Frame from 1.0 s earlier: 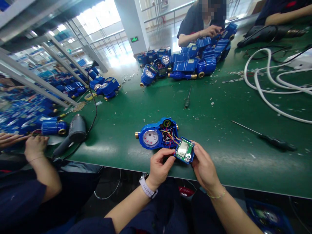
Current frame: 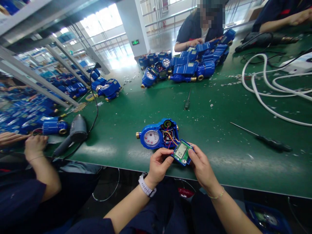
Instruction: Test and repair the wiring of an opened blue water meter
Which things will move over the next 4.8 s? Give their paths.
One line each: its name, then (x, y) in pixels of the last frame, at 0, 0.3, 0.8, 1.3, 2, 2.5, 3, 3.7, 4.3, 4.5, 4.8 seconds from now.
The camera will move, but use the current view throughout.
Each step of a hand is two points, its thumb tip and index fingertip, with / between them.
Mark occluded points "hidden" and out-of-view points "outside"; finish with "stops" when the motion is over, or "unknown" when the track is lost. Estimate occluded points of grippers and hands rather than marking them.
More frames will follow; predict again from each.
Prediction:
left hand: (173, 156)/(173, 152) (172, 155)/(174, 150) (178, 155)/(176, 156) (176, 152)/(176, 145) (174, 152)/(172, 144) (176, 153)/(177, 153) (177, 154)/(179, 154) (172, 155)/(170, 156) (171, 152)/(173, 153) stops
right hand: (187, 148)/(182, 143) (189, 147)/(183, 142) (190, 144)/(184, 140) (191, 142)/(184, 140) (192, 143)/(186, 140) (192, 144)/(185, 140) (191, 144)/(185, 140) (190, 148)/(184, 141) (191, 147)/(185, 140) (191, 148)/(186, 140) (190, 150)/(189, 140)

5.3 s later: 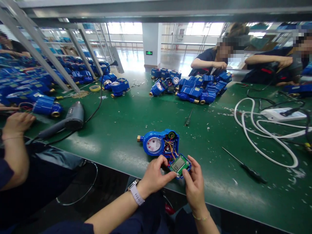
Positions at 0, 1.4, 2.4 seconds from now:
blue water meter body: (160, 143) (162, 151) (171, 145)
blue LCD module with green circuit board: (179, 166) (184, 173) (189, 169)
left hand: (176, 171)/(167, 167) (171, 176)/(174, 168) (174, 171)/(176, 165)
right hand: (184, 168)/(188, 157) (187, 177)/(189, 165) (196, 168)/(193, 158)

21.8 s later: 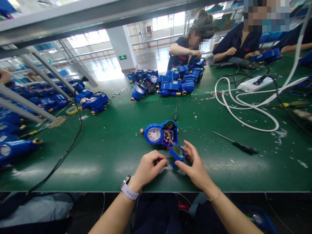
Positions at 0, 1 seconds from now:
left hand: (166, 158)/(167, 157) (169, 162)/(178, 148)
right hand: (176, 160)/(183, 142) (232, 142)/(234, 138)

